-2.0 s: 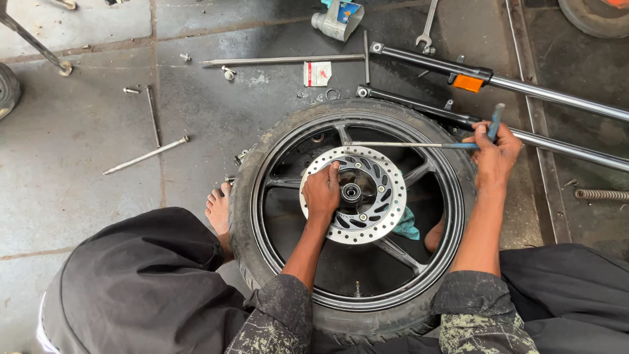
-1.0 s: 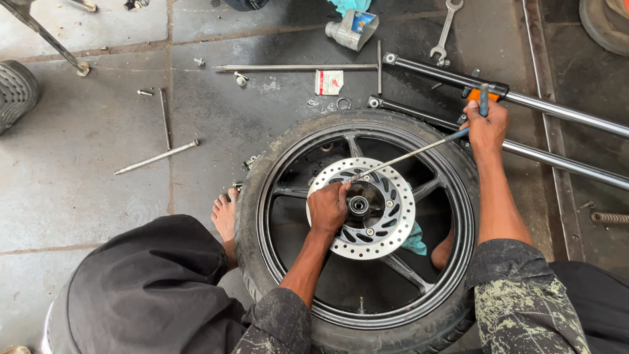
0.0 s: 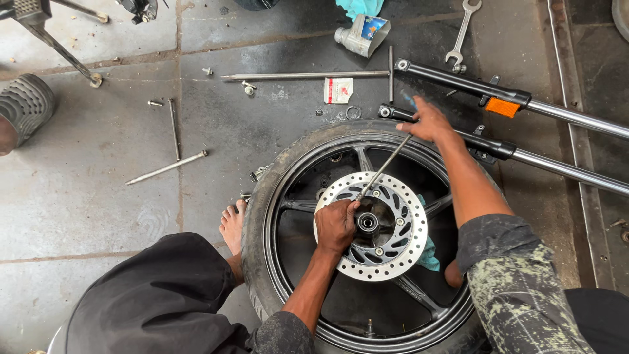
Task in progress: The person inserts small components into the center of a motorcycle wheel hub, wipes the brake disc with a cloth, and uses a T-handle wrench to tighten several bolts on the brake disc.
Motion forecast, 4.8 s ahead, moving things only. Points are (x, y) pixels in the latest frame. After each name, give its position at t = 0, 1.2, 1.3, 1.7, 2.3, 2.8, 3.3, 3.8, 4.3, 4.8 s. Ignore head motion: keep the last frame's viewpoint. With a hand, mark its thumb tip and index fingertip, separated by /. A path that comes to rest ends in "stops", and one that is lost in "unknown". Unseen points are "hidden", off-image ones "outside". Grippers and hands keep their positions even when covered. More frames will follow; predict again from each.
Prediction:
blue T-handle socket wrench: (395, 154) (411, 153) (417, 157) (416, 154) (432, 166) (414, 155) (422, 147) (484, 158) (478, 165) (476, 166)
small metal Allen key: (360, 199) (354, 195) (354, 197) (354, 199) (357, 205) (363, 198) (373, 191) (406, 175) stops
left hand: (358, 199)/(349, 214) (332, 183)/(332, 193) (332, 182)/(332, 192) (334, 184)/(334, 192) (333, 185)/(333, 196) (355, 185)/(355, 196) (366, 165)/(363, 181) (407, 148)/(403, 168) stops
right hand: (400, 127)/(416, 99) (436, 129)/(446, 116) (446, 134)/(459, 121) (441, 131)/(454, 119) (454, 141)/(471, 130) (441, 128)/(450, 115) (449, 113)/(457, 100) (547, 139)/(558, 128) (536, 146)/(545, 139) (536, 146)/(544, 138)

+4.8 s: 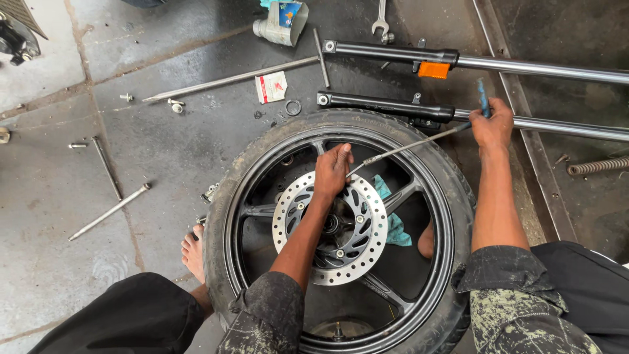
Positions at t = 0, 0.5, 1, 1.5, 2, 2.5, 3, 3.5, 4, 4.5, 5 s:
blue T-handle socket wrench: (425, 142) (428, 144) (439, 161) (426, 163) (415, 157) (426, 159) (462, 159) (456, 158) (449, 162) (454, 137) (442, 125)
small metal Allen key: (354, 171) (354, 171) (353, 172) (340, 176) (331, 165) (338, 167) (365, 165) (361, 170) stops
left hand: (348, 142)/(350, 162) (349, 150)/(348, 161) (344, 156)/(342, 162) (338, 165)/(328, 168) (323, 168)/(314, 164) (325, 168)/(321, 166) (348, 169)/(352, 163) (349, 174)/(349, 169) stops
right hand: (474, 111)/(479, 102) (477, 120)/(485, 111) (489, 149)/(504, 141) (476, 146)/(487, 141) (460, 149)/(479, 141) (484, 148)/(488, 141) (535, 146)/(542, 140) (527, 139)/(529, 134) (516, 148)/(517, 141) (526, 105)/(528, 102) (504, 85)/(504, 79)

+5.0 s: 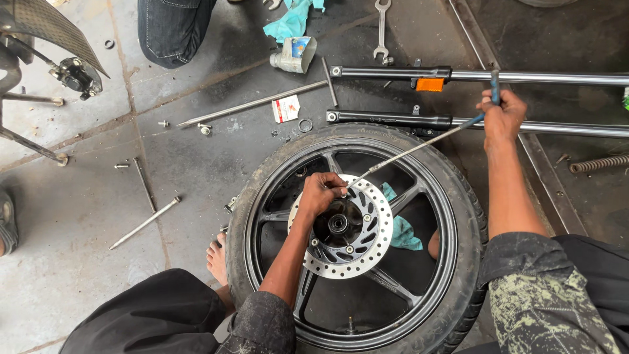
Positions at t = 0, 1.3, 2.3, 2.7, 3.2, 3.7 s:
blue T-handle socket wrench: (432, 141) (409, 135) (418, 138) (425, 149) (429, 156) (430, 159)
left hand: (344, 190)/(343, 184) (342, 194)/(339, 186) (476, 288)/(433, 218) (475, 296)/(430, 221) (474, 295)/(428, 217) (470, 295)/(426, 218)
right hand: (485, 101)/(484, 95) (443, 98)/(453, 97) (466, 113)/(474, 111) (481, 126)/(490, 129) (485, 140)/(494, 140) (486, 145)/(496, 146)

